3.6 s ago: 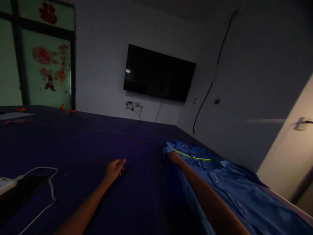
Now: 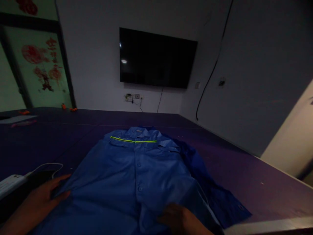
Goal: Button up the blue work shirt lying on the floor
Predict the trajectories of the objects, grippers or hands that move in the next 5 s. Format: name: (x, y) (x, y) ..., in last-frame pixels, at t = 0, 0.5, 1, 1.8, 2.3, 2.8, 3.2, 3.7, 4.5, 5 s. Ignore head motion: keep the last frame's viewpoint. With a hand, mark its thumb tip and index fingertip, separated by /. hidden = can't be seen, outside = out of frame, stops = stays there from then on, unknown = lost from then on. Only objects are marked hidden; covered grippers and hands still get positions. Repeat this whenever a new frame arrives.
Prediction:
blue work shirt with neon stripe: (139, 176) (138, 176) (137, 162) stops
left hand: (67, 190)/(68, 178) (114, 152)/(113, 145) (135, 139)/(136, 139) (136, 140)/(136, 142) (136, 139)/(137, 141) (135, 140)/(137, 142) (136, 138)/(137, 142) (136, 139)/(137, 142) (136, 139)/(137, 141) (136, 140)/(139, 139)
right hand: (164, 226)/(157, 226) (150, 172)/(147, 176) (140, 141)/(137, 140) stops

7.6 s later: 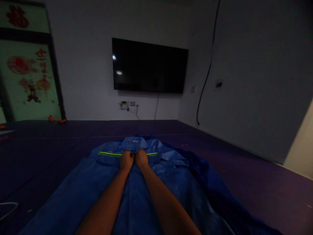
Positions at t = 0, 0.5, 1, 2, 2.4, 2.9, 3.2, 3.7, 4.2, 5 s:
left hand: (133, 155)/(133, 157) (132, 156)/(132, 157) (132, 155)/(132, 157) (132, 156)/(133, 156) (131, 157)/(133, 157) (130, 156)/(132, 155) (130, 154)/(131, 155) (133, 155)/(132, 157) (133, 155)/(131, 157) (135, 154)/(130, 163)
right hand: (138, 155)/(136, 154) (137, 155)/(136, 154) (137, 156)/(136, 153) (139, 155)/(136, 154) (139, 156)/(136, 154) (139, 157)/(136, 155) (140, 156)/(136, 154) (140, 156)/(137, 154) (138, 157)/(136, 154) (140, 154)/(139, 148)

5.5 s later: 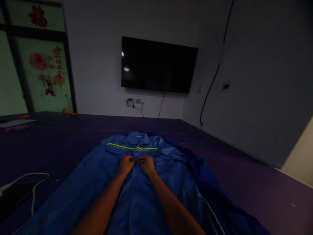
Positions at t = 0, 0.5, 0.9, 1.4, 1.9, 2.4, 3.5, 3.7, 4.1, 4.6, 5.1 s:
left hand: (135, 161)/(134, 165) (134, 159)/(135, 161) (135, 158)/(137, 159) (135, 158)/(136, 158) (134, 158)/(135, 155) stops
right hand: (140, 164)/(137, 161) (137, 162)/(136, 162) (137, 162)/(136, 163) (138, 161)/(136, 162) (137, 161)/(136, 162) (138, 161)/(136, 162) (137, 162)/(136, 155) (136, 162)/(136, 154) (137, 161)/(136, 160) stops

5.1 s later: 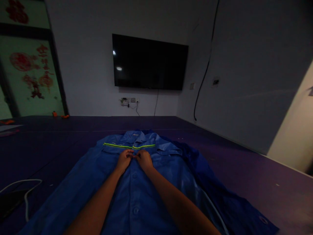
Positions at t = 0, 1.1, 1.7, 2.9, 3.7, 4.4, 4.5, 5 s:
blue work shirt with neon stripe: (135, 178) (134, 178) (135, 177) (136, 177) (135, 177) (135, 184) (135, 185) (134, 182)
left hand: (132, 157)/(134, 152) (133, 157)/(132, 153) (134, 156)/(132, 152) (135, 156)/(133, 153) (135, 152)/(134, 157) (135, 160)/(133, 164) (136, 165)/(133, 169) (137, 172)/(131, 179)
right hand: (134, 157)/(135, 158) (135, 159)/(134, 157) (135, 159)/(134, 157) (135, 158)/(134, 158) (138, 153)/(136, 155) (137, 165)/(135, 166) (137, 174)/(135, 175) (138, 181)/(135, 179)

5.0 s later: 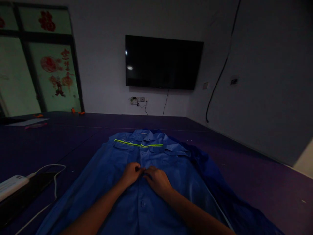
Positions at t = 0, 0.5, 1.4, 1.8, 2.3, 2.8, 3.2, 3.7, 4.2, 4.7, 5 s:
left hand: (145, 168)/(139, 174) (142, 170)/(138, 175) (146, 166)/(138, 175) (145, 166)/(139, 175) (146, 166)/(139, 175) (146, 166)/(139, 174) (146, 166)/(139, 175) (145, 167)/(139, 175) (144, 169)/(140, 174) (140, 174)/(142, 173) (140, 173)/(142, 173)

